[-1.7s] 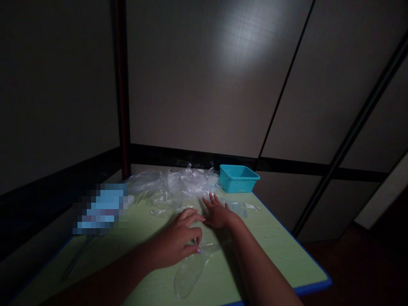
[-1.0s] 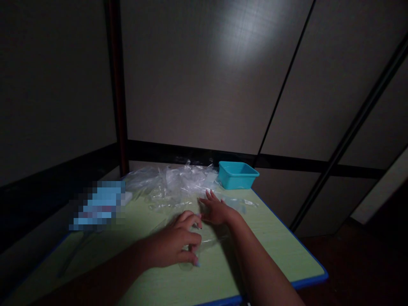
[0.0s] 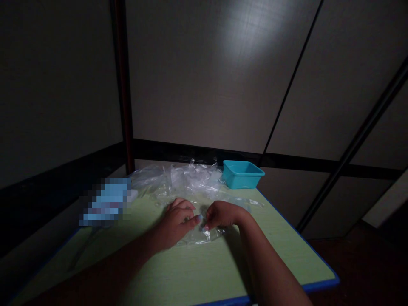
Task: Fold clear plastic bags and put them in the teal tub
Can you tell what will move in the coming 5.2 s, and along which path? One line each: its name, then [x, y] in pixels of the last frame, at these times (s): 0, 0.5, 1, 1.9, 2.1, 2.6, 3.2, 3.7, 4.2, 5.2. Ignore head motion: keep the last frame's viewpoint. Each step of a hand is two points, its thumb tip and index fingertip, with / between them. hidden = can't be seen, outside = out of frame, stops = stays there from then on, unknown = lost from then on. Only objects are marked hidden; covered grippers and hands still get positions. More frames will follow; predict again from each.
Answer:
clear plastic bag: [200, 229] [200, 227] [200, 228] [195, 223] [193, 226] [187, 232] [191, 229] [192, 225] [189, 231] [190, 225]
left hand: [200, 219]/[194, 226] [197, 213]/[200, 212] [196, 236]/[194, 232] [187, 201]/[186, 187] [184, 203]/[179, 187] [189, 217]/[186, 195] [180, 217]/[186, 197] [179, 214]/[189, 194] [180, 216]/[188, 193] [168, 206]/[179, 187]
right hand: [207, 232]/[210, 228] [207, 210]/[210, 217] [199, 219]/[209, 237] [216, 185]/[216, 200] [201, 197]/[203, 185] [189, 210]/[188, 197] [203, 212]/[201, 198] unknown

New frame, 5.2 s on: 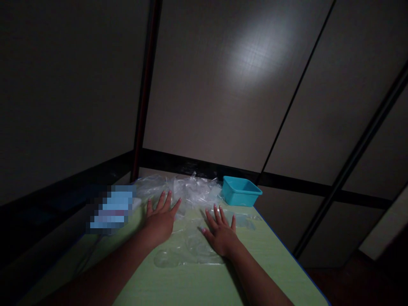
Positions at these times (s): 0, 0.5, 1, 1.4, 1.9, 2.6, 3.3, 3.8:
clear plastic bag: [189, 240] [192, 241] [196, 241] [201, 241] stops
left hand: [170, 218]/[181, 200] [175, 212]/[183, 195] [187, 227]/[196, 207] [193, 244]/[202, 222] [192, 239]/[201, 219] [191, 239]/[196, 217] [193, 243]/[202, 227] [193, 241]/[202, 224]

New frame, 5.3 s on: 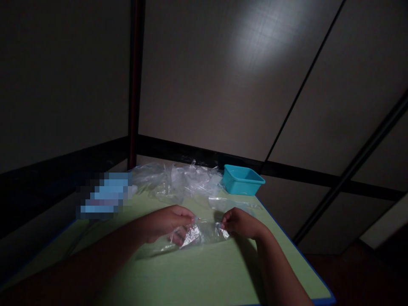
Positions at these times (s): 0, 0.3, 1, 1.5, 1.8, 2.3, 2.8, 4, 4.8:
clear plastic bag: [198, 234] [198, 232] [196, 232] [195, 232] [195, 232] [195, 233] [195, 232] [190, 230] [183, 224]
left hand: [197, 221]/[198, 223] [194, 225]/[194, 222] [192, 223]/[186, 225] [192, 225]/[187, 227] [189, 225]/[186, 225] [188, 225]/[185, 226] [188, 222]/[184, 224] [179, 207]/[181, 209] [222, 234]/[210, 216]
right hand: [222, 228]/[225, 232] [219, 223]/[221, 229] [228, 224]/[228, 227] [228, 220]/[223, 221] [223, 218]/[224, 220] [221, 215]/[224, 217] [225, 209]/[226, 214] [202, 219]/[199, 203] [207, 215]/[205, 199]

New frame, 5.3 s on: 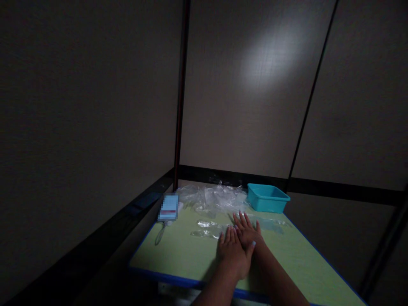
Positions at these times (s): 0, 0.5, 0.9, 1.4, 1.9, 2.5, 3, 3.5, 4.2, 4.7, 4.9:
clear plastic bag: [218, 231] [225, 231] [220, 232] [222, 229] [225, 232] [225, 233] [222, 228] [222, 232] [226, 233] stops
left hand: [250, 241]/[237, 229] [232, 240]/[224, 227] [211, 237]/[199, 223] [248, 234]/[239, 223] [223, 228]/[214, 217] [221, 226]/[212, 211] [239, 231]/[230, 221] [213, 227]/[206, 216] [203, 222]/[199, 212] [200, 225]/[196, 220] unknown

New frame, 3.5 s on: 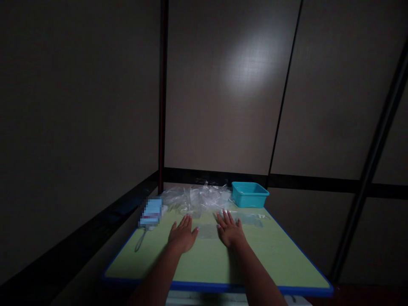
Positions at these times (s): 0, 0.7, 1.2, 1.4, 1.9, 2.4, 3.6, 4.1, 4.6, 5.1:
left hand: [197, 228]/[191, 217] [186, 223]/[183, 214] [184, 227]/[180, 222] unknown

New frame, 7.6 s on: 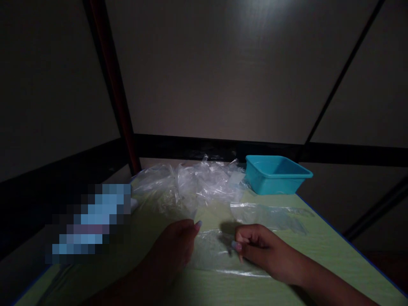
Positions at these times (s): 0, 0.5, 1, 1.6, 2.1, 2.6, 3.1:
clear plastic bag: [214, 251] [222, 251] [217, 252] stops
left hand: [199, 223]/[189, 246] [202, 258]/[212, 249] [200, 251]/[206, 249] [206, 264]/[211, 240] [224, 304]/[225, 243] [220, 295]/[221, 242] [214, 277]/[217, 230]
right hand: [233, 245]/[246, 258] [238, 253]/[240, 257] [240, 252]/[233, 255] [232, 266]/[220, 240] [230, 276]/[218, 229] unknown

